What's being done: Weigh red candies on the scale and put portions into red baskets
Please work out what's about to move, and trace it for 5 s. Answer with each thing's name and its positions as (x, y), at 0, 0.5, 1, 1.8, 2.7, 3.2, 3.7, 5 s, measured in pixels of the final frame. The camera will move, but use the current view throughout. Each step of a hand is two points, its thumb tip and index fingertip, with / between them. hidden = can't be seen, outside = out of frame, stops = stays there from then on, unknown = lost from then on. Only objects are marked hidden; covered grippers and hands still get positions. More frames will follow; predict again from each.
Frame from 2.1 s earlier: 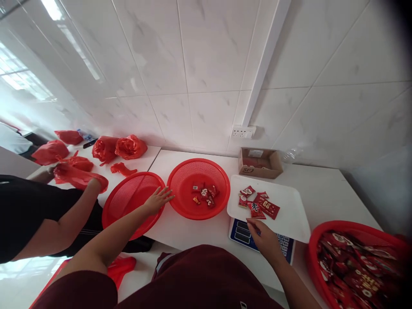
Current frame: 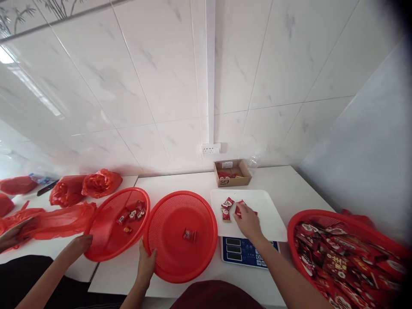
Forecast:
red plastic basket: (181, 236) (181, 237) (181, 238) (181, 238) (180, 238) (175, 230) (169, 209) (170, 210)
large red candy packet: (245, 212) (236, 213) (181, 217) stops
bunch of small red candies: (227, 209) (227, 209) (231, 206) (224, 223) (228, 216) (181, 229) stops
left hand: (154, 249)/(145, 232) (151, 245)/(146, 236) (153, 254)/(142, 240) (160, 258)/(155, 243) (165, 254)/(165, 241) (201, 262)/(205, 249) (201, 230)/(202, 221) (269, 252)/(253, 229)
right hand: (234, 214)/(233, 204) (236, 216)/(234, 209) (229, 218)/(225, 215) (222, 213)/(223, 206) (230, 206)/(230, 212) (243, 218)/(241, 211) (302, 258)/(306, 251) (279, 252)/(266, 242)

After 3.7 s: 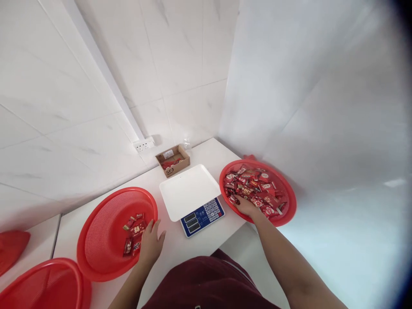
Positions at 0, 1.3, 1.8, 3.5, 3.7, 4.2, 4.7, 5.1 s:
red and gold snack packet: hidden (203, 211) (180, 228) (183, 208) stops
small red candy packet: hidden (215, 201) (188, 210) (184, 193) stops
left hand: (160, 230)/(159, 221) (207, 214)/(197, 202) (178, 221)/(178, 221) (173, 239)/(172, 238) (177, 240)/(175, 238) (174, 239)/(173, 238) (172, 241)/(170, 241) (171, 242)/(170, 241)
right hand: (232, 201)/(234, 195) (213, 209)/(206, 207) (183, 213)/(186, 222) (229, 199)/(229, 197) unknown

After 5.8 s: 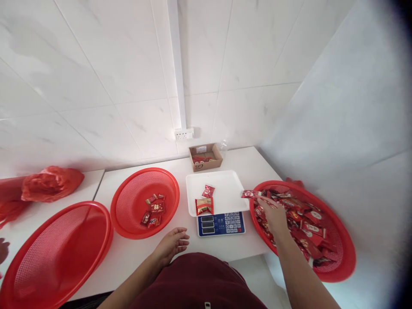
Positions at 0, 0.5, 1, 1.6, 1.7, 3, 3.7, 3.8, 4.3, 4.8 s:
red and gold snack packet: (204, 206) (204, 206) (204, 206) (204, 206) (204, 206) (204, 206) (204, 206) (204, 207) (220, 193) hidden
small red candy packet: (250, 194) (220, 204) stops
handful of small red candies: hidden hidden hidden hidden (270, 208) (224, 190) (222, 190) stops
right hand: (256, 199)/(256, 197) (248, 202)/(246, 203) (268, 223)/(270, 229) (261, 213)/(267, 207) (257, 212)/(265, 207) (224, 194)/(221, 188) (222, 198)/(219, 191) (210, 206)/(207, 197) (219, 197)/(218, 194) unknown

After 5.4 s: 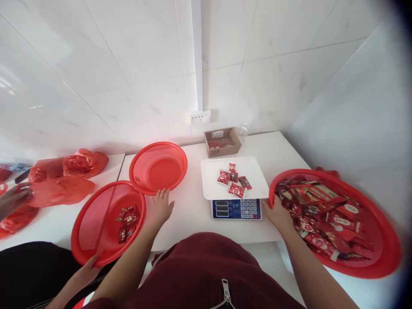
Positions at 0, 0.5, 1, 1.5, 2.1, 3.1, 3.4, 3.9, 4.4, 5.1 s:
red plastic basket: (158, 168) (175, 168) (168, 165) stops
small red candy packet: (224, 177) (224, 177) (225, 177) (228, 181) (198, 166) (163, 178) stops
small red candy packet: (237, 190) (237, 190) (237, 190) (236, 186) (199, 166) (180, 169) stops
handful of small red candies: (238, 176) (238, 176) (238, 176) (238, 176) (238, 176) (228, 178) (189, 169) (172, 179) stops
left hand: (171, 200)/(169, 190) (194, 207)/(194, 193) (239, 199)/(235, 175) (243, 192)/(238, 179) (203, 168)/(202, 164) (234, 181)/(233, 179) (204, 172)/(202, 167) (184, 186)/(182, 187) (187, 191)/(188, 185) (202, 201)/(202, 196)

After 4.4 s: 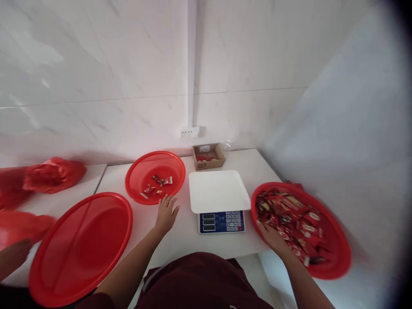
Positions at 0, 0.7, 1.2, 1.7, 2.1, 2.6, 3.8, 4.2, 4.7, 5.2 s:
handful of red candy packets: hidden (283, 212) (287, 233) (307, 220) (252, 197) (228, 199) stops
orange-red candy packet: hidden hidden hidden hidden hidden hidden hidden (269, 223) (242, 206) (226, 205)
left hand: (180, 204)/(180, 198) (194, 215)/(195, 210) (202, 217)/(203, 214) (199, 221)/(201, 217) (198, 222)/(200, 217) (194, 224)/(196, 220) (199, 226)/(201, 220) stops
right hand: (262, 222)/(260, 225) (265, 216)/(266, 211) (277, 237)/(267, 228) (285, 214)/(283, 209) (244, 187)/(244, 183) (231, 197)/(231, 188) (265, 222)/(265, 214) (266, 223)/(264, 222) (250, 205)/(245, 202) (266, 218)/(264, 215)

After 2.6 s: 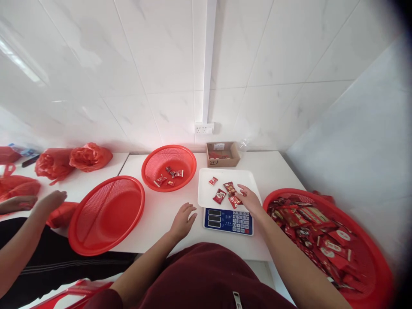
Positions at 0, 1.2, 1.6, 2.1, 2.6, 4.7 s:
orange-red candy packet: hidden hidden (275, 225) (245, 203) (229, 201) (229, 201)
right hand: (234, 193)/(236, 185) (270, 223)/(272, 215) (270, 224)/(269, 224) (253, 203)/(249, 200) (271, 219)/(270, 217) unknown

